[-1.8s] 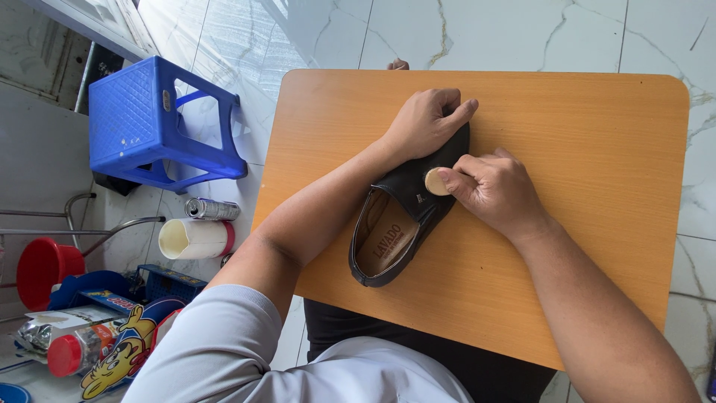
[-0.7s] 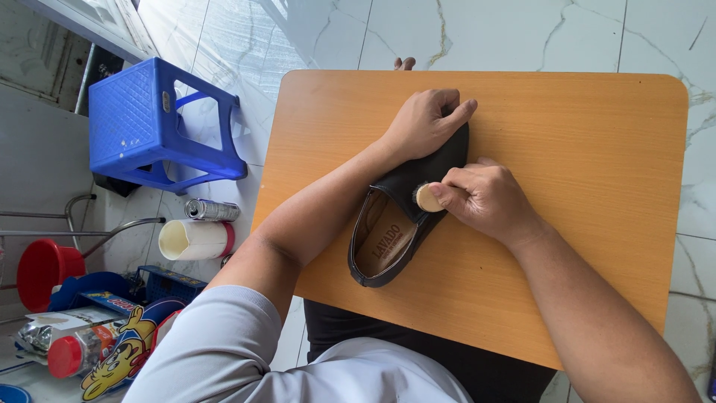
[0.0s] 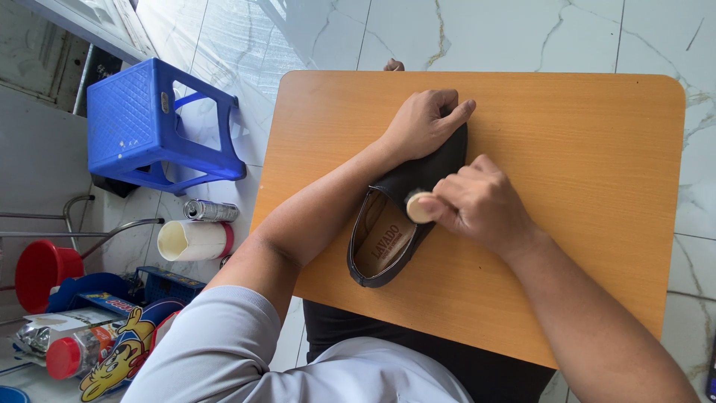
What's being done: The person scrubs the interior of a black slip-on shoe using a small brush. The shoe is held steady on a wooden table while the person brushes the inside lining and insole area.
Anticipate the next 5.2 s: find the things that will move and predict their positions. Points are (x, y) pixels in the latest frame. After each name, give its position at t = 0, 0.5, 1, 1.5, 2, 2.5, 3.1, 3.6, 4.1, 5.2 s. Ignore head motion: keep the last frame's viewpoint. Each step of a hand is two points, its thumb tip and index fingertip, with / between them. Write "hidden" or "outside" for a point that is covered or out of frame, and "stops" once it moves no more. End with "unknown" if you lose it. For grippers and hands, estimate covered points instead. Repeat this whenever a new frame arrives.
small wooden shoe brush: (425, 207) (425, 211) (431, 192) (444, 173) (435, 187) (449, 168) (448, 171) (437, 188) (451, 172) (437, 192)
right hand: (420, 202)/(447, 206) (416, 211)/(441, 199) (428, 188)/(451, 181) (438, 169)/(464, 164) (431, 183)/(453, 177) (446, 165)/(468, 163) (445, 163)/(469, 165) (433, 184)/(460, 181) (447, 167)/(471, 164) (430, 188)/(459, 190)

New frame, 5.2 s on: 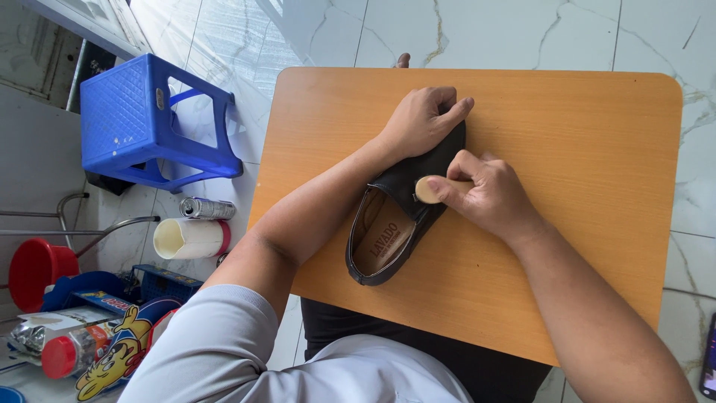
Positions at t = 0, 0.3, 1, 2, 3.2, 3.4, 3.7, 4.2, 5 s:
small wooden shoe brush: (434, 189) (433, 190) (435, 191) (445, 174) (448, 174) (440, 185) (441, 184) (439, 187) (443, 174)
right hand: (427, 185)/(457, 187) (426, 186)/(456, 183) (427, 188)/(454, 184) (442, 168)/(467, 171) (445, 168)/(470, 170) (434, 180)/(462, 181) (437, 180)/(462, 180) (434, 183)/(460, 182) (437, 170)/(466, 170)

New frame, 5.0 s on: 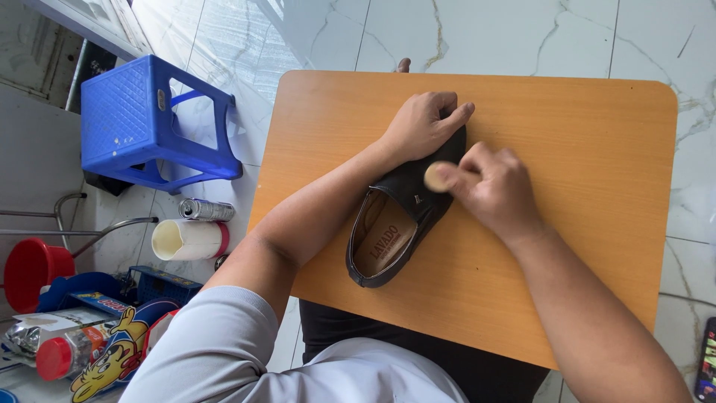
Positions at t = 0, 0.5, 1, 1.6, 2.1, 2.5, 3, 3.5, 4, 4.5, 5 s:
small wooden shoe brush: (443, 177) (430, 194) (435, 188) (435, 192) (441, 181) (442, 193) (467, 145) (429, 199) (420, 206) (440, 179) (457, 161)
left hand: (469, 108)/(443, 126) (471, 107)/(444, 127) (470, 108)/(445, 128) (470, 109)/(444, 128) (472, 109)/(447, 126) (479, 96)/(450, 120) (484, 100)/(457, 120) (485, 99)/(458, 124) (486, 104)/(455, 129) (481, 104)/(447, 129) (483, 106)/(449, 130)
right hand: (438, 174)/(466, 173) (423, 194)/(451, 190) (430, 184)/(457, 186) (432, 186)/(456, 189) (437, 175)/(464, 180) (438, 187)/(462, 193) (466, 135)/(489, 152) (428, 183)/(456, 200) (412, 198)/(450, 206) (430, 172)/(469, 185) (450, 155)/(486, 168)

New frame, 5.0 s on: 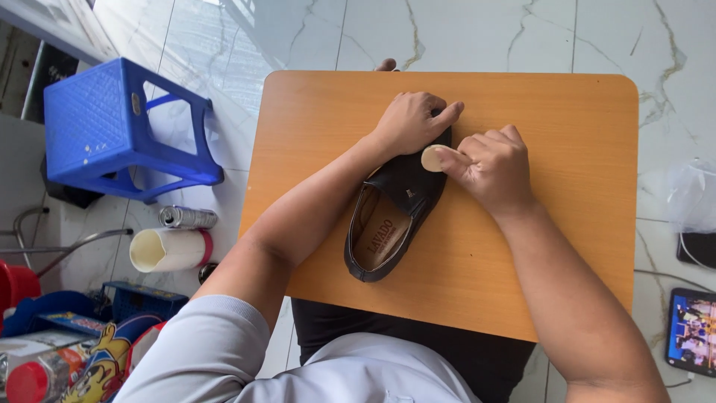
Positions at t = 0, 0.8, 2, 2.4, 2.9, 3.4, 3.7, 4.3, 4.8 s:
small wooden shoe brush: (439, 159) (433, 165) (440, 159) (441, 162) (405, 203) (394, 215) (423, 189) (425, 193) (439, 164)
right hand: (432, 154)/(466, 165) (432, 158)/(461, 174) (435, 151)/(469, 170) (438, 154)/(472, 175) (404, 190)/(430, 207) (388, 201)/(423, 210) (423, 174)/(451, 193) (426, 179)/(453, 193) (440, 154)/(471, 175)

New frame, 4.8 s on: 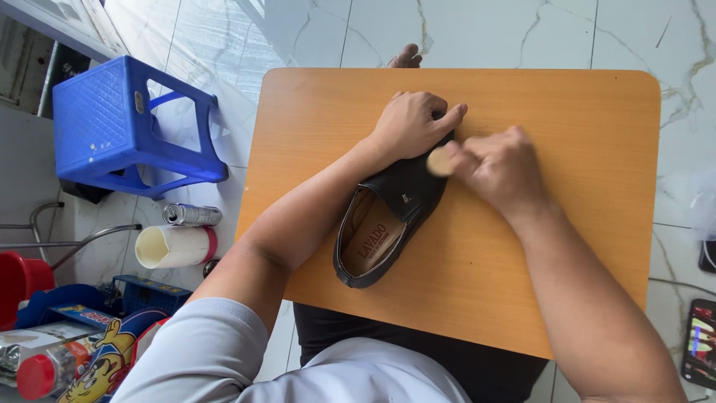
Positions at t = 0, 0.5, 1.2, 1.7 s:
small wooden shoe brush: (444, 161) (429, 173) (431, 174) (438, 167)
right hand: (446, 152)/(477, 174) (428, 160)/(460, 179) (432, 161)/(463, 184) (438, 154)/(467, 182)

